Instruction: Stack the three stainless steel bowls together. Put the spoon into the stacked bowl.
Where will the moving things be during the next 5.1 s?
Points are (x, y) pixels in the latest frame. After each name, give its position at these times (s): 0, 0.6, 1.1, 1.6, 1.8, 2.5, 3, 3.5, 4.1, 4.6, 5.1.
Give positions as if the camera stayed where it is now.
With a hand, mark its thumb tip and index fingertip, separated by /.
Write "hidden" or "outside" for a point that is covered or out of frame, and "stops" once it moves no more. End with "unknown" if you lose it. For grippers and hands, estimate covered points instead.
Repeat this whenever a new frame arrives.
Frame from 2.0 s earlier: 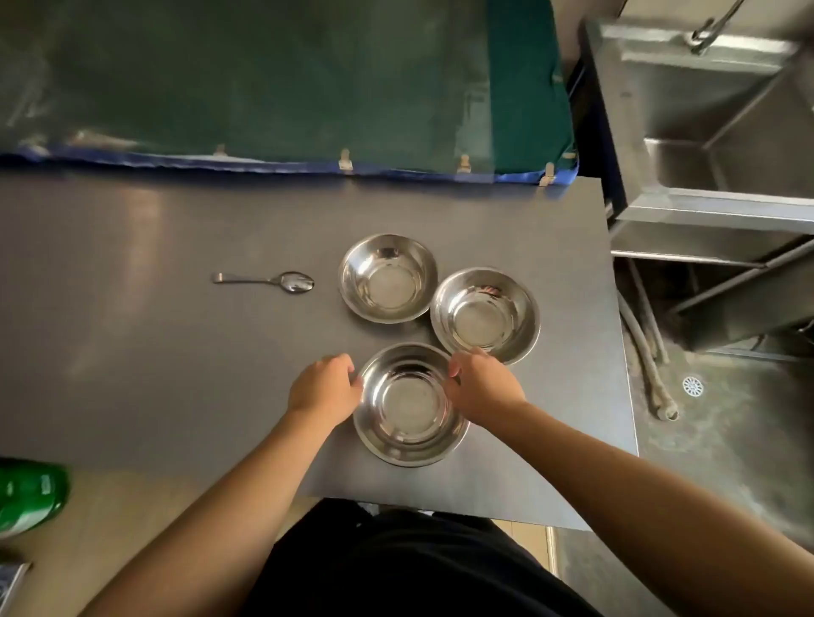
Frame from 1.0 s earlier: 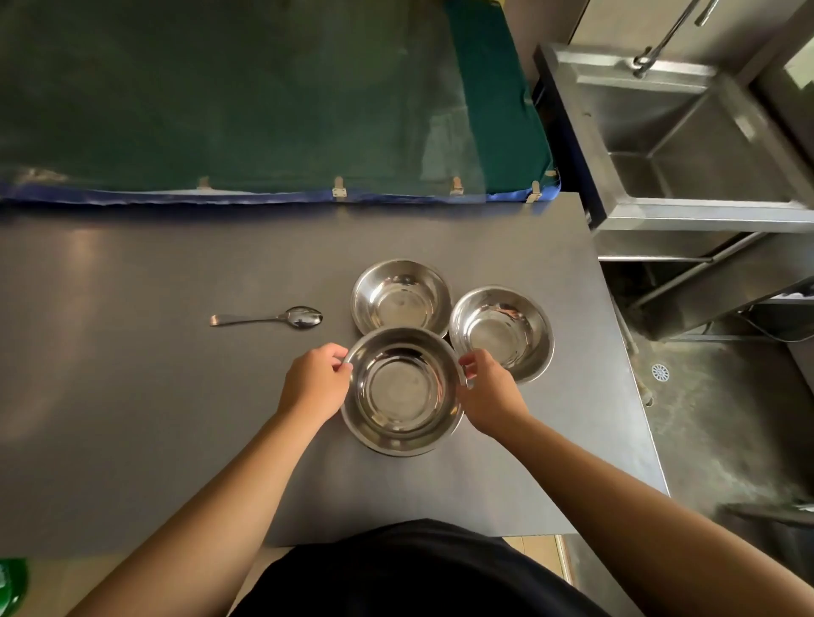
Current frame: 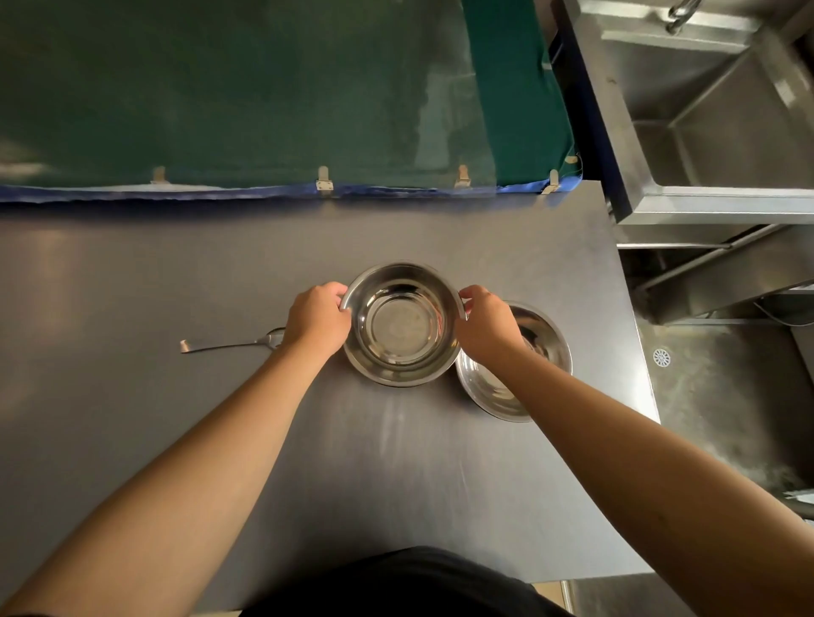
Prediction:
stainless steel bowl: (401, 324) (398, 326) (396, 334) (396, 365) (395, 375) (385, 397) (338, 411) hidden hidden hidden hidden
stainless steel bowl: (524, 356) (524, 356) (524, 356) (524, 356) (514, 371) (522, 375) (417, 401) (388, 401) stops
left hand: (339, 310)/(351, 298) (338, 312)/(348, 300) (334, 327)/(341, 317) (330, 367)/(337, 353) (329, 380)/(335, 367) (333, 405)/(318, 387) (326, 426)/(321, 412) (313, 447)/(318, 408) (295, 423)/(293, 386) (241, 368)/(233, 338) (233, 354)/(240, 355)
right hand: (457, 308)/(463, 292) (458, 309)/(453, 312) (506, 330)/(495, 309) (554, 382)/(564, 336) (563, 398)/(575, 375) (576, 415)/(572, 383) (481, 408)/(468, 387) (446, 403)/(446, 377) (445, 389)/(443, 369) stops

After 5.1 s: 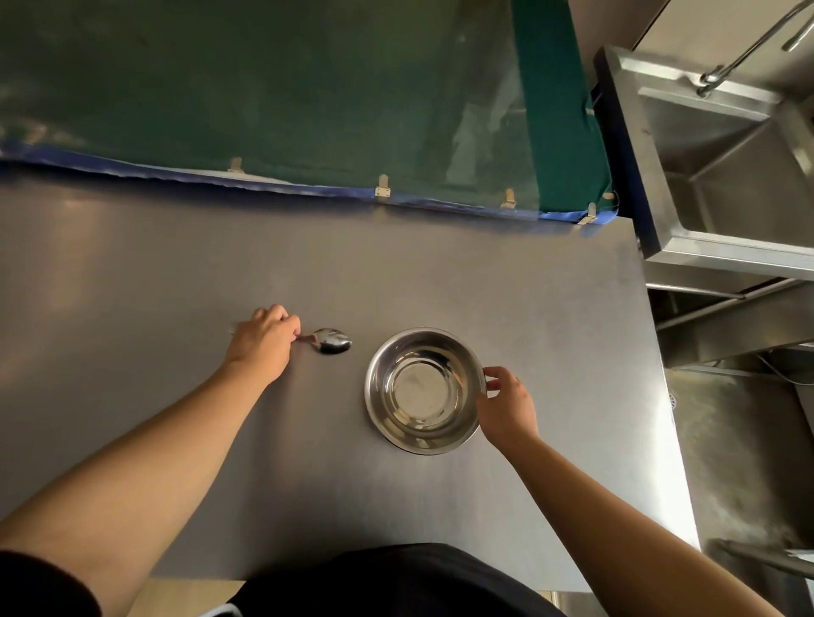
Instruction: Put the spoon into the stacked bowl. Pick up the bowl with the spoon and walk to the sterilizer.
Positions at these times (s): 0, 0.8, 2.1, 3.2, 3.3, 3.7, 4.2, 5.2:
stainless steel bowl: (425, 391) (417, 392) (417, 397) (437, 429) (455, 434) (626, 518) outside hidden
metal spoon: (298, 337) (346, 388) (396, 409) hidden hidden hidden hidden hidden
left hand: (286, 333)/(290, 336) (340, 395)/(343, 396) (394, 401)/(391, 393) (388, 401)/(403, 385) (410, 405)/(421, 388) (583, 482)/(598, 462) outside unknown
right hand: (477, 387)/(481, 372) (469, 405)/(477, 388) (467, 430)/(482, 396) (494, 484)/(501, 448) (515, 493)/(523, 455) (719, 616)/(721, 563) outside unknown

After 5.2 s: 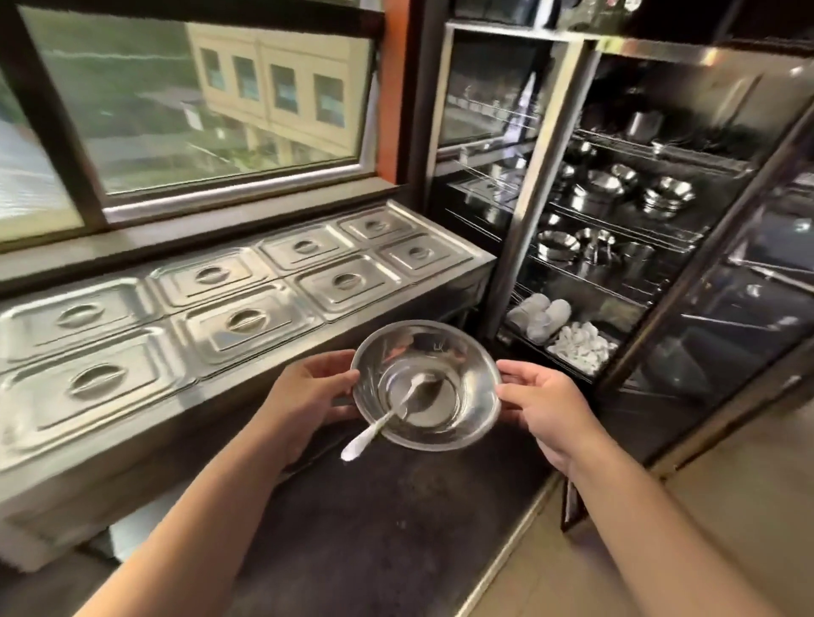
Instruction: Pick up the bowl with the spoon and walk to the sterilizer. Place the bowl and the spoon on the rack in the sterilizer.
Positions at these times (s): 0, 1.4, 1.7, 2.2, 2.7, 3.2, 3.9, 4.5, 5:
stainless steel bowl: (426, 385) (583, 222) (617, 204) (662, 205) (664, 221) stops
metal spoon: (392, 413) (392, 413) (392, 413) (392, 413) (392, 413) (392, 413) (643, 229) (631, 226) (607, 249)
left hand: (360, 377)/(365, 362) (556, 207)/(561, 206) (592, 190)/(597, 188) (640, 196)/(640, 195) (649, 208)/(639, 211) (642, 212)/(639, 211) (606, 227)/(604, 226) (602, 227)/(603, 227) (599, 233)/(601, 226)
right hand: (489, 391)/(492, 367) (616, 235)/(619, 230) (643, 215)/(655, 217) (686, 214)/(690, 210) (683, 227)/(688, 228) (672, 228)/(684, 223) (654, 228)/(644, 230) (636, 227)/(630, 225) (614, 253)/(610, 250)

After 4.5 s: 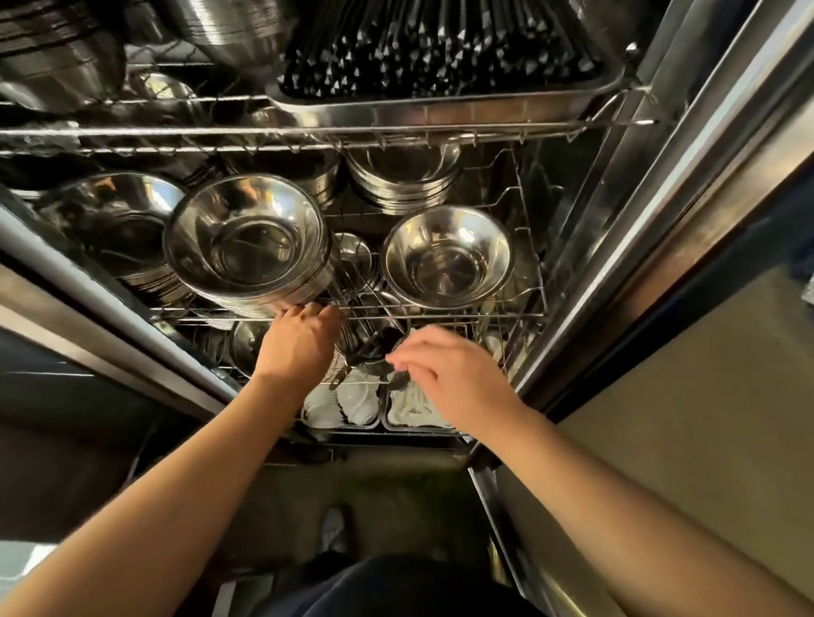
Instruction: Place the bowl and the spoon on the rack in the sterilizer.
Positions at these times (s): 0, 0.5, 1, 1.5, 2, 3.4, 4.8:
stainless steel bowl: (446, 257) (446, 257) (446, 257) (446, 257) (446, 257) (407, 260) (397, 270)
metal spoon: (394, 361) (374, 347) (365, 358) (362, 361) hidden hidden hidden
left hand: (333, 331)/(335, 322) (335, 344)/(328, 320) (341, 359)/(328, 314) (343, 359)/(333, 304) (374, 322)/(367, 289) (409, 312)/(377, 265) (350, 375)/(322, 317)
right hand: (407, 361)/(390, 356) (391, 348)/(381, 340) (392, 350)/(382, 353) (389, 357)/(379, 357) (411, 327)/(408, 312) (410, 314)/(457, 244) (429, 328)/(448, 253)

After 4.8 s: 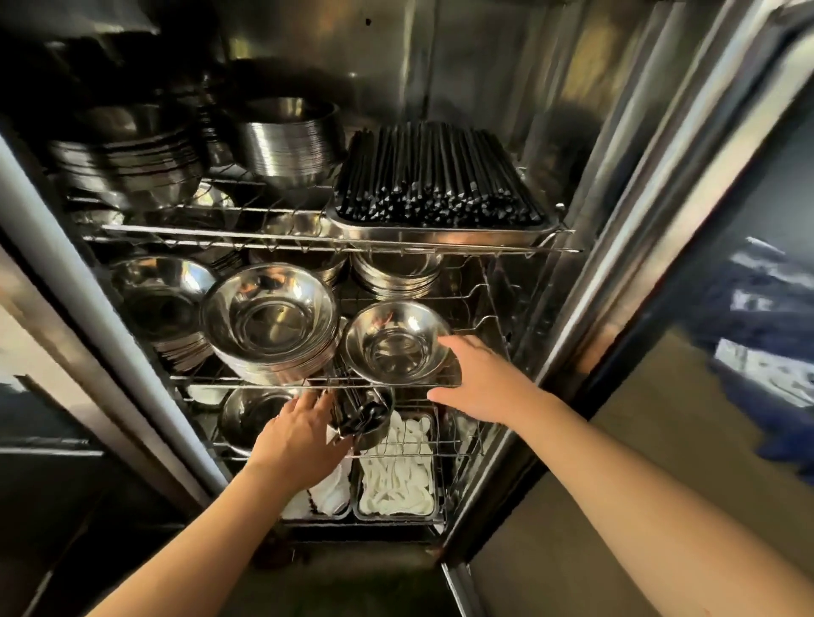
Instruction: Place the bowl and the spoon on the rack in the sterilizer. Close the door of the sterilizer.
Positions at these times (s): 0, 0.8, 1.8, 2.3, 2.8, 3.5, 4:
glass sterilizer door with steel frame: (700, 407) (700, 407) hidden hidden hidden outside (204, 414)

